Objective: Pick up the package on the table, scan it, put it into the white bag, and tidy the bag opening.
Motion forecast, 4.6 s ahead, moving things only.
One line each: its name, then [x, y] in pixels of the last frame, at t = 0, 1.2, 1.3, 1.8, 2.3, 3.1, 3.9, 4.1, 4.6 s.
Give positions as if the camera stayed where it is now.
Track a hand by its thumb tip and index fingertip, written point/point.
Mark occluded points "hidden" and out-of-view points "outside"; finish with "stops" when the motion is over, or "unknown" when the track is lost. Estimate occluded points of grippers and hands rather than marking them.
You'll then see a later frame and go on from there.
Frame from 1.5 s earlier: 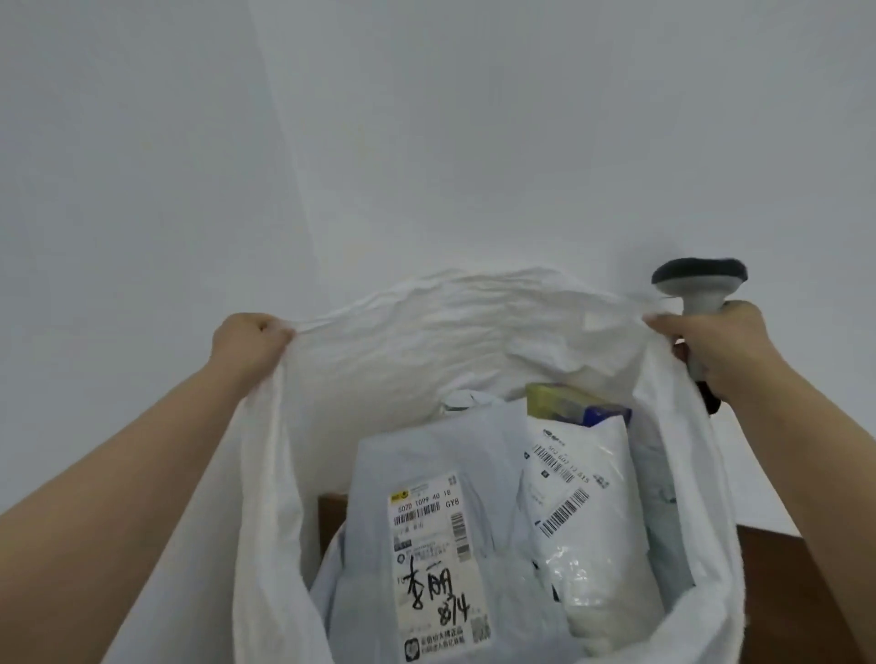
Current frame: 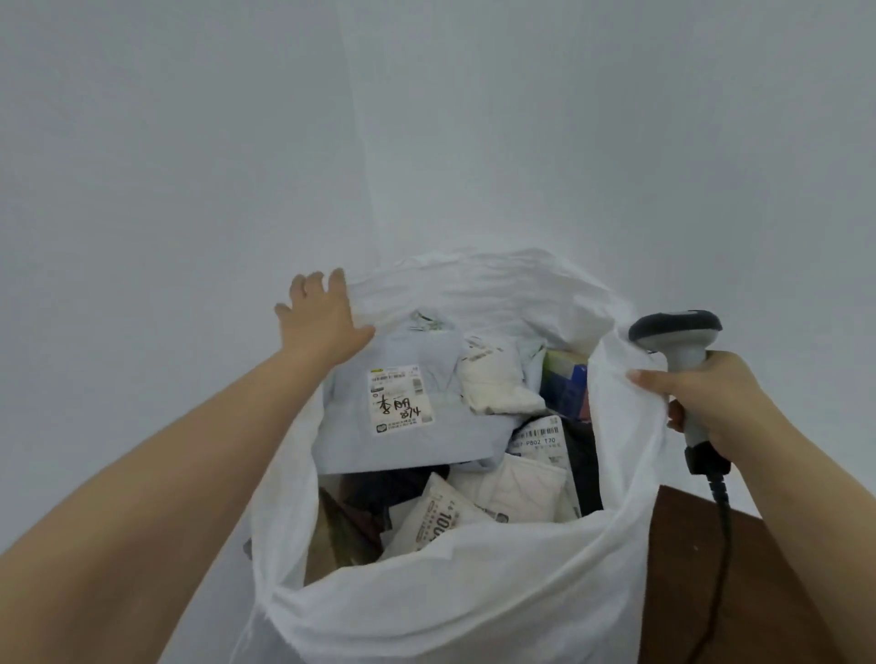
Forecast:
white woven sack: [458, 493] [363, 663] [339, 660] [363, 578] [439, 500] [467, 469] [465, 429] [469, 431] [476, 478]
gray corded barcode scanner: [684, 363] [700, 433] [792, 369] [601, 407] [531, 399] [519, 365] [493, 397] [496, 400] [496, 404]
left hand: [371, 330]/[331, 276] [248, 425]/[239, 433] [206, 385]/[205, 384] [313, 489]/[297, 336] [495, 482]/[490, 425] [479, 420]/[459, 415] [408, 280]/[365, 282] [413, 283]/[409, 290] [467, 394]/[468, 384]
right hand: [625, 371]/[659, 378] [639, 447]/[661, 455] [686, 385]/[725, 393] [537, 380]/[557, 401] [496, 409]/[500, 421] [489, 388]/[509, 384] [469, 428]/[505, 392] [476, 431]/[509, 392] [478, 441]/[511, 405]

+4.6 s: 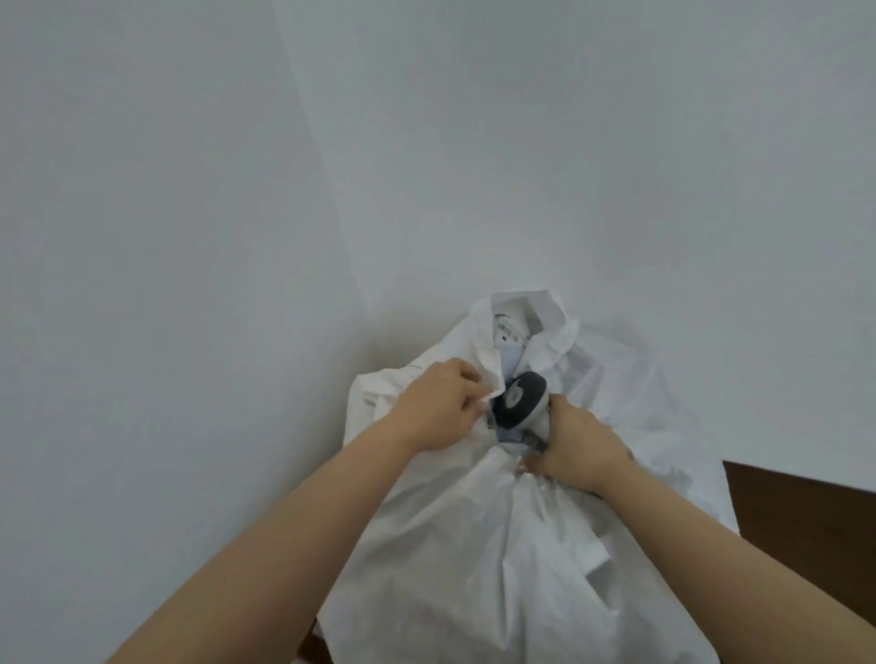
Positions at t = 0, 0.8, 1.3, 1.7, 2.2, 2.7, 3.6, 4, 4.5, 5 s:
white woven sack: [520, 507] [515, 534] [516, 527] [521, 486] [511, 500] [512, 516] [456, 486] stops
gray corded barcode scanner: [526, 411] [620, 419] [581, 442] [615, 304] [577, 398] [618, 422] outside outside outside outside
left hand: [497, 409]/[490, 392] [499, 446]/[504, 452] [513, 487]/[474, 398] [484, 336]/[489, 345] [478, 381]/[479, 393] [504, 426]/[467, 371] outside outside outside outside
right hand: [514, 460]/[541, 407] [592, 438]/[606, 441] [580, 482]/[609, 457] [589, 337]/[589, 318] [544, 431]/[560, 424] [574, 446]/[579, 442] outside outside outside outside

